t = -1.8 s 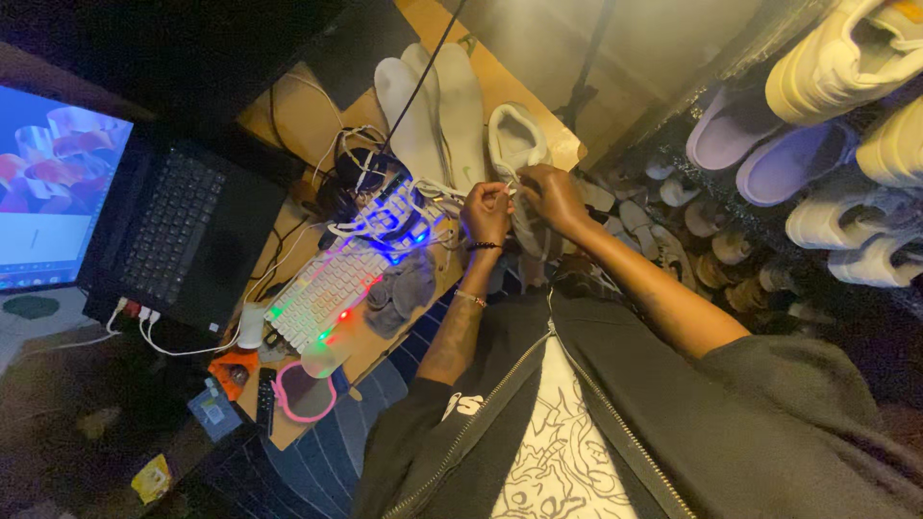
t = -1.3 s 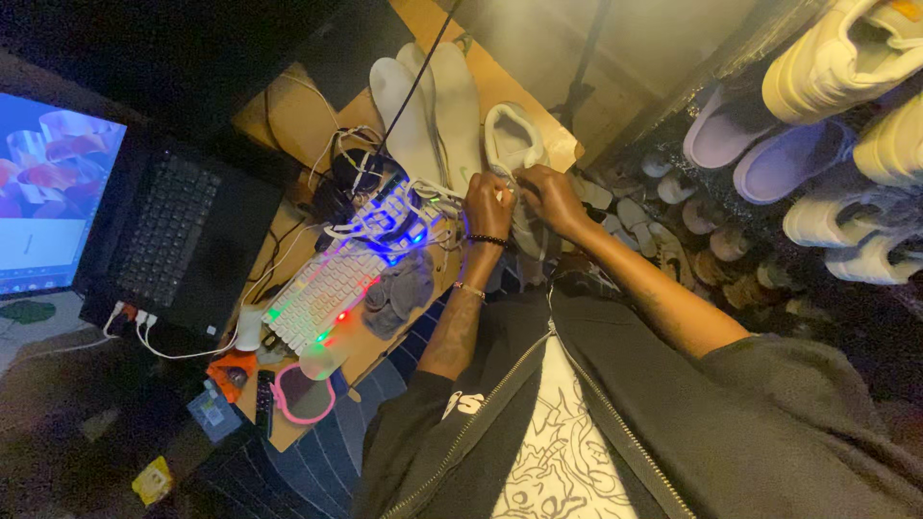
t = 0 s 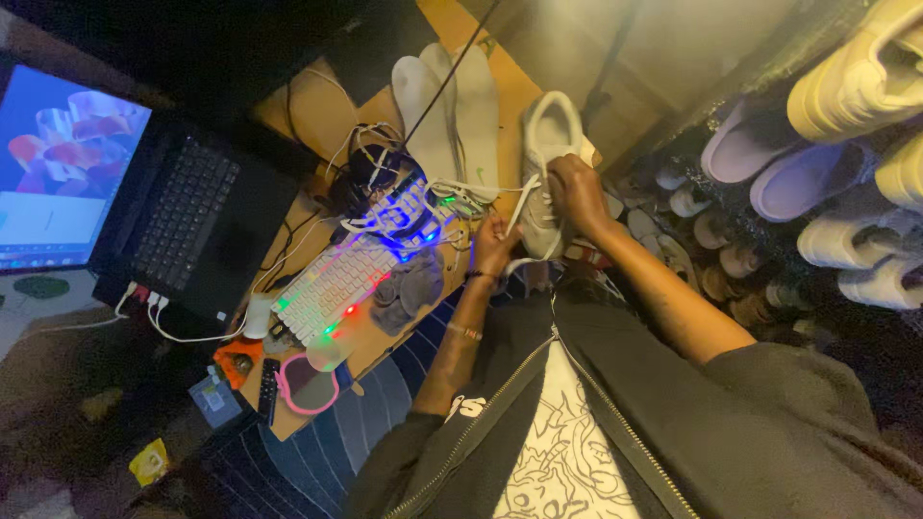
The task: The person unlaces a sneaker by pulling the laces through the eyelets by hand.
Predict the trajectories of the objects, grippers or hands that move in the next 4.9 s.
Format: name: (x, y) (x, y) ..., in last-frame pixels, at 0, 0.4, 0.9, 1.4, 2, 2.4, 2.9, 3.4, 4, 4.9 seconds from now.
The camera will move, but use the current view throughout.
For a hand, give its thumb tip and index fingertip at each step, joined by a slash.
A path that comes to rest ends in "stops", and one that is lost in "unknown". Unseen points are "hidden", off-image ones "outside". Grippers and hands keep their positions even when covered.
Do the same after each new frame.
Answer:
white sneaker: (548, 176) (551, 174) (552, 174) (552, 176) (565, 174) (565, 178) (557, 179) (573, 177) (538, 185) (544, 177)
white shoelace: (522, 200) (496, 195) (529, 192) (538, 200) (633, 102) (565, 166) (550, 182) (598, 152) (608, 92) (558, 162)
left hand: (523, 226)/(511, 223) (479, 216)/(482, 198) (530, 209)/(520, 182) (562, 227)/(518, 187) (561, 229)/(524, 180) (536, 196)/(491, 163) (519, 206)/(486, 177) (561, 237)/(517, 182) (522, 237)/(470, 182) (527, 193)/(520, 194)
right hand: (548, 177)/(547, 171) (549, 174)/(551, 169) (555, 178)/(556, 172) (559, 172)/(564, 184) (732, 32)/(728, 33) (622, 120)/(620, 119) (591, 157)/(591, 155) (699, 34)/(691, 33) outside (544, 205)/(541, 192)

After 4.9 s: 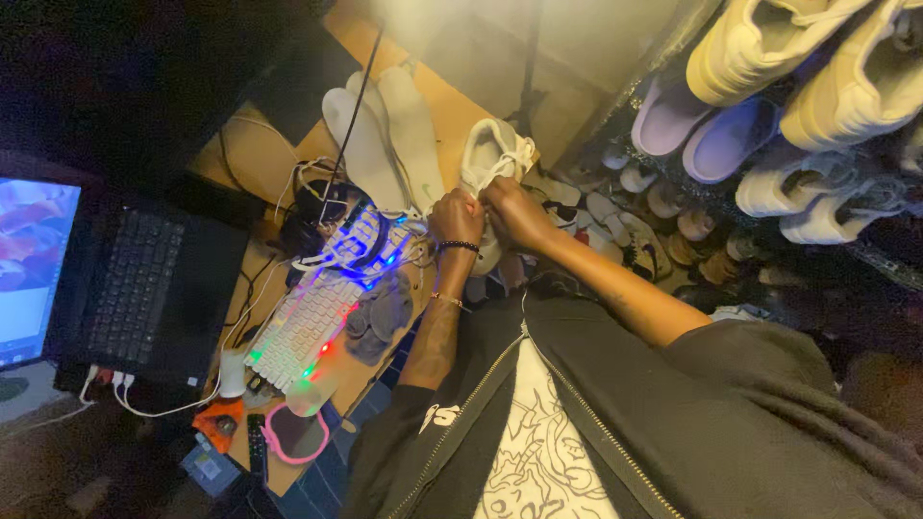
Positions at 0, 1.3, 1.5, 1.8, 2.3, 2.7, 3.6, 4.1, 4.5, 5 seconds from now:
white shoelace: (498, 169) (501, 171) (499, 172) (493, 178) (480, 204) (481, 205) (481, 207) (483, 205) (480, 198) (476, 194)
left hand: (475, 202)/(469, 204) (470, 191)/(463, 194) (468, 190)/(466, 195) (469, 194)/(474, 196) (473, 199)/(477, 201) (475, 197)/(473, 199) (469, 192)/(469, 196) (471, 194)/(471, 195) (473, 201)/(459, 193) (481, 206)/(458, 189)
right hand: (491, 212)/(486, 200) (504, 214)/(495, 200) (504, 215)/(494, 200) (500, 207)/(488, 193) (481, 195)/(481, 190) (483, 193)/(480, 183) (483, 190)/(480, 182) (478, 188)/(481, 192) (473, 189)/(481, 190) (472, 175)/(479, 185)

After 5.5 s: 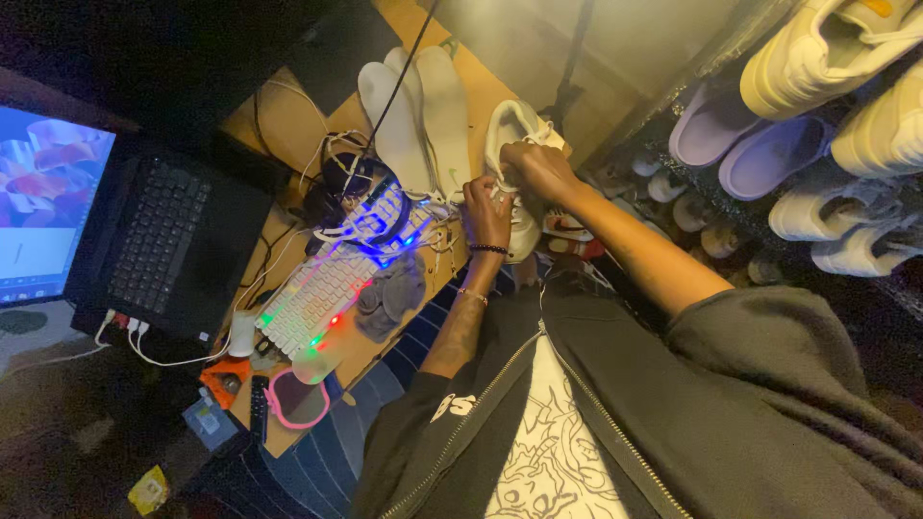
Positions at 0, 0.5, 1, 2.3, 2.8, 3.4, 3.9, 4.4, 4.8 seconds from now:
white shoelace: (505, 193) (504, 185) (483, 192) (471, 216) (518, 195) (523, 178) (526, 180) (535, 175) (537, 179)
left hand: (512, 198)/(490, 180) (510, 194)/(491, 178) (454, 199)/(452, 191) (423, 211)/(425, 205) (504, 194)/(516, 193) (525, 193)/(519, 192) (529, 186)/(520, 194) (531, 182)/(520, 185) (538, 187)/(522, 183)
right hand: (509, 172)/(511, 163) (510, 155)/(516, 150) (547, 177)/(534, 158) (545, 206)/(530, 190) (538, 188)/(525, 160) (542, 180)/(533, 163) (545, 183)/(535, 165) (544, 184)/(540, 166) (548, 171)/(546, 166)

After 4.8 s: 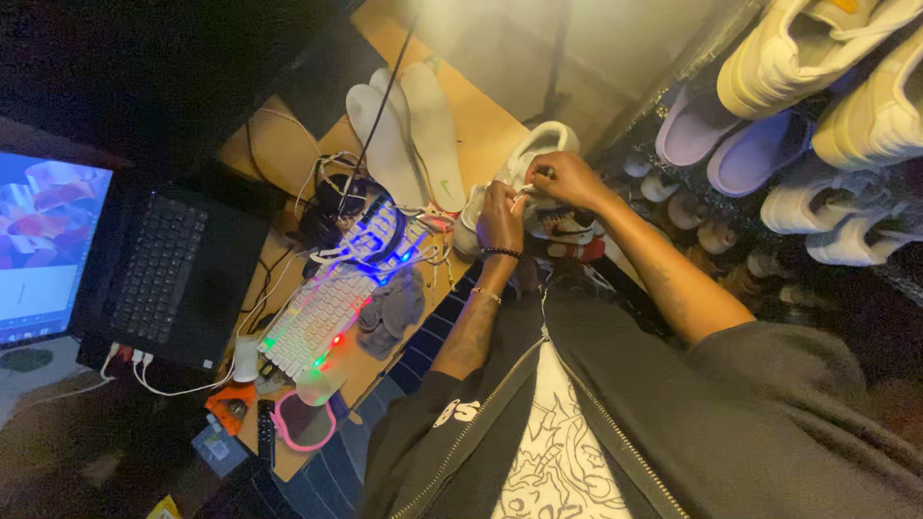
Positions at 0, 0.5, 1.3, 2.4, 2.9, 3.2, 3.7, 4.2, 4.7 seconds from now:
white shoelace: (524, 189) (521, 193) (524, 198) (562, 150) (591, 106) (556, 126) (524, 144) (507, 180) (520, 176)
left hand: (525, 196)/(510, 194) (523, 199)/(515, 190) (520, 203)/(517, 198) (516, 223)/(449, 185) (516, 223)/(455, 184) (518, 223)/(466, 189) stops
right hand: (534, 180)/(532, 176) (527, 186)/(525, 186) (525, 191)/(522, 192) (616, 100)/(630, 86) (673, 8)/outside unknown

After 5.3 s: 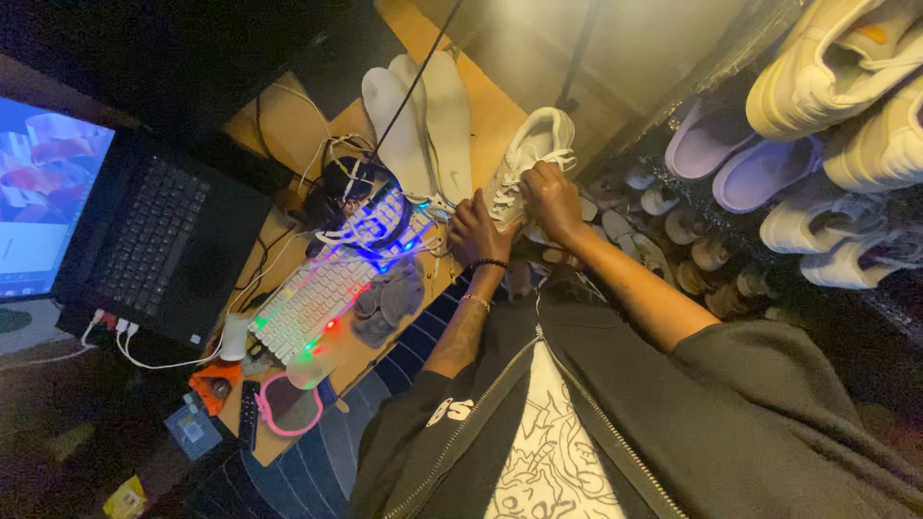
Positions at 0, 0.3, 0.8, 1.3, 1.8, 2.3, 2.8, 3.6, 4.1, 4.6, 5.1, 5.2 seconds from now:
white shoelace: (519, 177) (511, 181) (524, 178) (517, 181) (508, 184) (520, 183) (514, 184) (526, 181) (538, 179) stops
left hand: (519, 223)/(476, 189) (520, 223)/(476, 189) (520, 225)/(476, 192) (519, 223)/(476, 191) (520, 225)/(476, 191) (521, 224)/(478, 191) (520, 223)/(477, 191) (536, 206)/(516, 168) (530, 197)/(519, 184) (530, 201)/(523, 190) (521, 191)/(521, 186) (524, 189)/(522, 185)
right hand: (523, 186)/(528, 184) (531, 193)/(522, 186) (529, 196)/(533, 186) (529, 198)/(526, 186) (528, 187)/(526, 184) (532, 196)/(527, 182) (538, 191)/(523, 184) (549, 184)/(541, 162) (543, 182)/(542, 172) (540, 198)/(540, 178) (539, 192)/(536, 170) (539, 191)/(536, 169)

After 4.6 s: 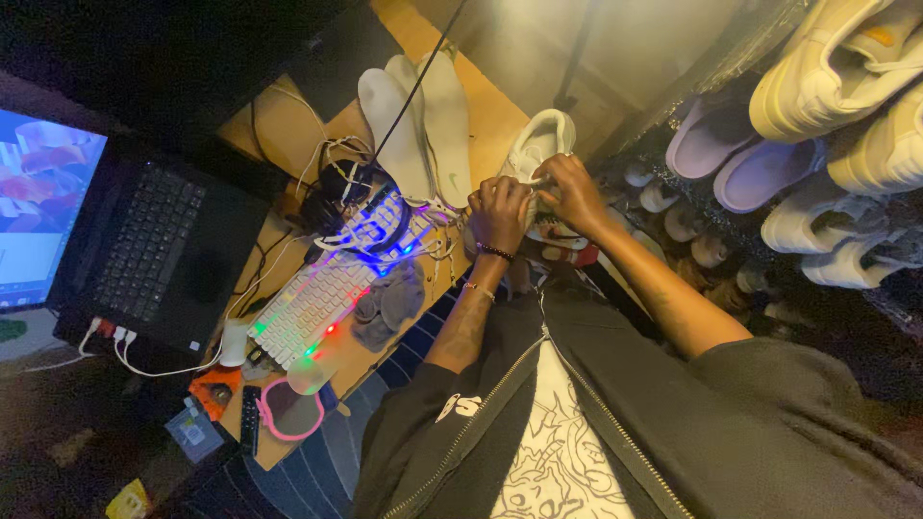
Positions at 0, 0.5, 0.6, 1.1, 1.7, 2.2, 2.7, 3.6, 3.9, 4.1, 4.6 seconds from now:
white shoelace: (534, 182) (531, 176) (532, 175) (531, 176) (532, 183) (532, 175) (537, 174) (534, 187) (534, 181) (544, 171) (559, 149)
left hand: (530, 200)/(522, 189) (520, 190)/(520, 185) (523, 188)/(521, 184) (528, 183)/(513, 182) (531, 197)/(521, 190) (522, 190)/(526, 184) (532, 184)/(523, 180) (543, 197)/(523, 173) (543, 197)/(510, 163) (543, 197)/(511, 165) (536, 190)/(494, 164)
right hand: (539, 197)/(540, 177) (539, 191)/(535, 169) (538, 190)/(535, 168) (538, 188)/(536, 166) (540, 194)/(538, 172) (538, 194)/(536, 168) (539, 188)/(540, 165) (551, 184)/(549, 180) (556, 169)/(559, 165) (577, 160)/(580, 153) (590, 127)/(596, 118)

